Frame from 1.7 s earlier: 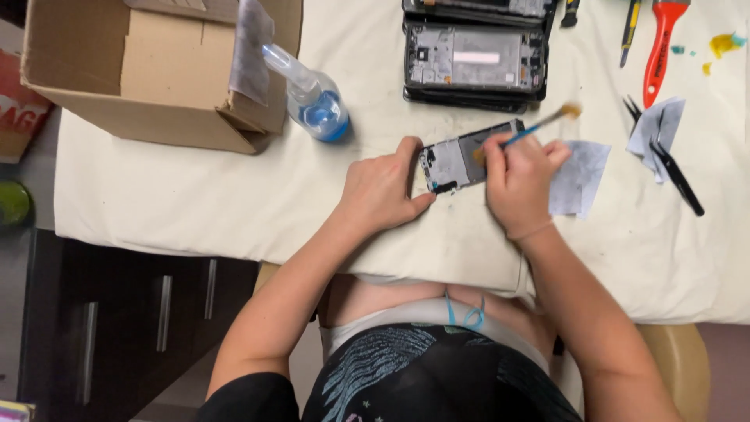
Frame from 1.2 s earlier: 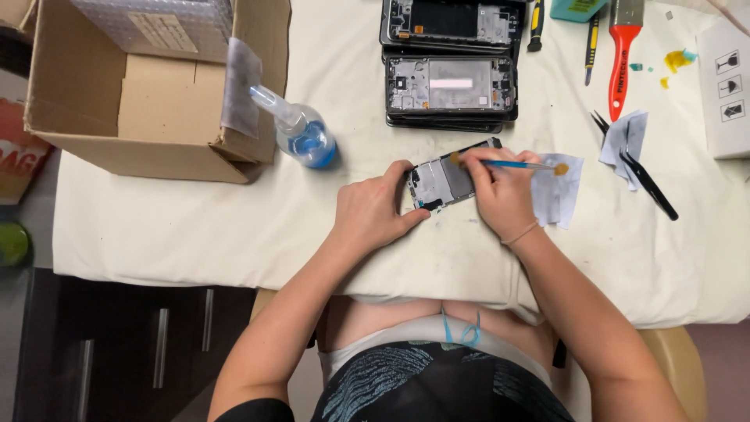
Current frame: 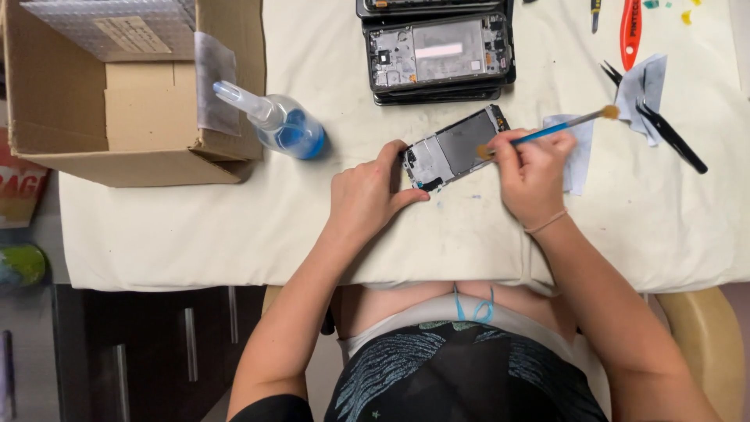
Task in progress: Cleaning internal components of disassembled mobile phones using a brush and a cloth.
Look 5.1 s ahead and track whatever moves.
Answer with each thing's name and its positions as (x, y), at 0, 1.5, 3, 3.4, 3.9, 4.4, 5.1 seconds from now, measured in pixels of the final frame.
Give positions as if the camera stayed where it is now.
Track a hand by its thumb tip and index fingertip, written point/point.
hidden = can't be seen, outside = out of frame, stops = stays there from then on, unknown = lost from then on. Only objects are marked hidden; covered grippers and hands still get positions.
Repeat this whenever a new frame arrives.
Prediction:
disassembled phone frame: (455, 149) (461, 164) (452, 140) (446, 145) (452, 147) (454, 145) (446, 137)
thin blue-handled brush: (547, 131) (559, 104) hidden (576, 112) (488, 176) (546, 140) (608, 40)
left hand: (425, 198)/(401, 150) (430, 201)/(399, 155) (429, 183)/(397, 132) (423, 191)/(391, 146) (420, 195)/(394, 146) (411, 188)/(401, 143) (426, 168)/(426, 135)
right hand: (499, 137)/(491, 152) (541, 99)/(522, 109) (518, 113)/(506, 86) (519, 128)/(506, 140) (437, 173)/(443, 179) (477, 146)/(475, 157) (517, 72)/(503, 82)

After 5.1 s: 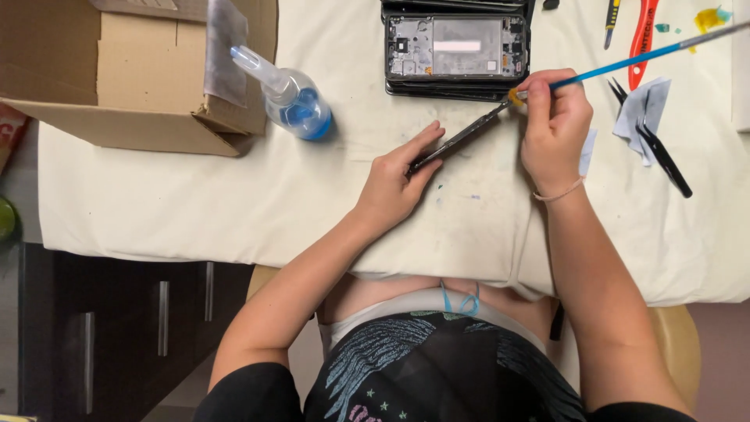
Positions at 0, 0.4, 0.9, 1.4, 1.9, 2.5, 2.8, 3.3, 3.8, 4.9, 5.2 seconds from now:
thin blue-handled brush: (635, 60) (620, 74) (607, 85) (612, 88) (629, 76) (606, 96) (599, 92) (597, 91) (587, 99) (549, 136) (560, 132)
left hand: (437, 164)/(442, 131) (433, 166)/(447, 139) (430, 166)/(447, 145) stops
right hand: (541, 80)/(526, 88) (536, 87)/(524, 94) (524, 96)/(512, 106) (526, 96)/(514, 104) (541, 86)/(525, 97) (517, 103)/(511, 121) (512, 105)/(505, 122) (512, 108)/(506, 122) (501, 113)/(497, 128) (463, 142)/(461, 155) (470, 140)/(465, 150)

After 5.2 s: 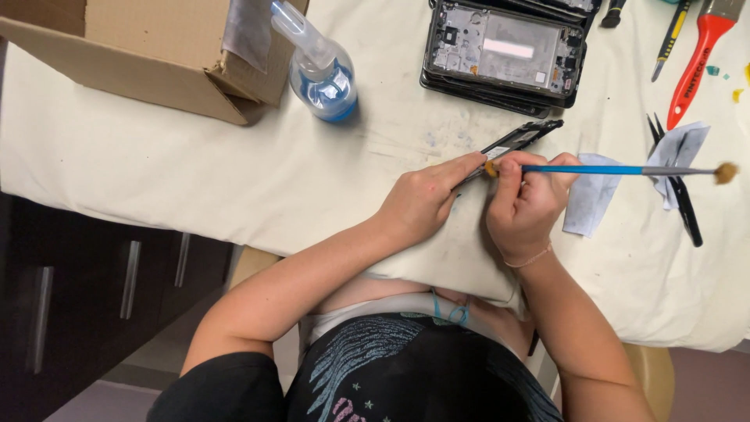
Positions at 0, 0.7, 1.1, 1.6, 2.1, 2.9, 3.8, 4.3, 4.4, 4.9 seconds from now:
thin blue-handled brush: (609, 170) (557, 205) (539, 223) (557, 195) (527, 207) (552, 199) (585, 159) (589, 154) (589, 157) (598, 156)
left hand: (452, 179)/(479, 159) (455, 178)/(479, 152) (451, 180)/(465, 125) (450, 182)/(465, 127) (463, 177)/(491, 151) (463, 175)/(494, 153) stops
right hand: (510, 160)/(500, 168) (472, 176)/(470, 178) (454, 185)/(457, 186) (461, 182)/(458, 186) (457, 184)/(461, 187) (480, 173)/(477, 175) (511, 147)/(500, 156) (515, 144)/(507, 153) (518, 147)/(507, 156) (526, 140)/(514, 151)

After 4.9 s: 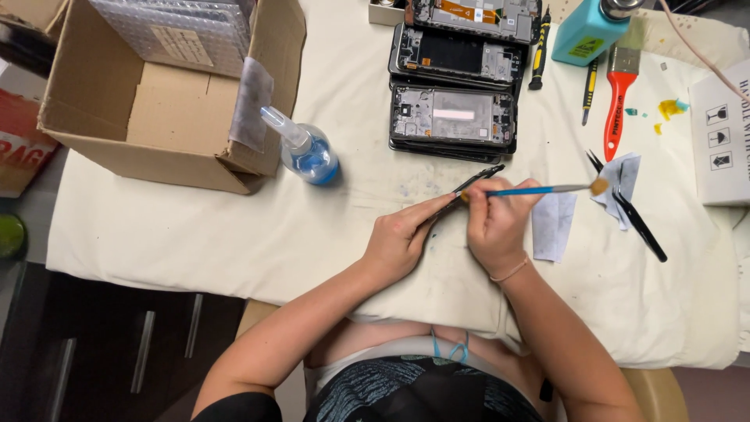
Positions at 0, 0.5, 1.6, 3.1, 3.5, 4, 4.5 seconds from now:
thin blue-handled brush: (533, 191) (541, 182) (572, 168) (586, 143) (582, 148) (578, 159) (577, 169)
right hand: (474, 184)/(467, 194) (479, 179)/(473, 189) (507, 168)/(497, 180) (521, 157)/(508, 168) (514, 159)/(507, 175) (514, 164)/(505, 177) (514, 168)/(503, 180)

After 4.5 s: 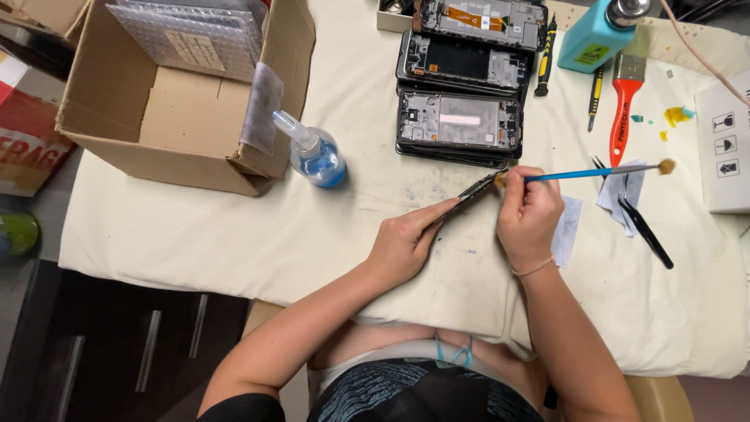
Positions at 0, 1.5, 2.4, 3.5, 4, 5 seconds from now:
thin blue-handled brush: (582, 173) (551, 184) (514, 214) (478, 244) (483, 248) (527, 207)
right hand: (520, 172)/(508, 184) (489, 186)/(484, 198) (458, 204)/(452, 210) (427, 228)/(428, 229) (424, 232)/(425, 230) (458, 206)/(454, 207)

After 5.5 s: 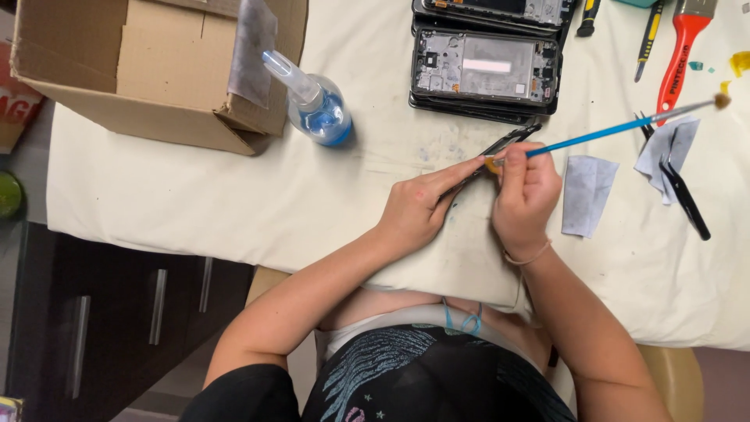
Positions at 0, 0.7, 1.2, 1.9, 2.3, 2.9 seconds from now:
thin blue-handled brush: (606, 132) (599, 155) (652, 107) (606, 143) (546, 175) (550, 159)
left hand: (456, 181)/(481, 161) (457, 182)/(485, 161) (455, 179)/(479, 161) (457, 180)/(483, 161) (457, 180)/(479, 157) (455, 182)/(466, 153)
right hand: (517, 149)/(499, 160) (519, 143)/(506, 152) (567, 117)/(545, 124) (525, 138)/(511, 152) (477, 167)/(472, 175) (487, 149)/(476, 159)

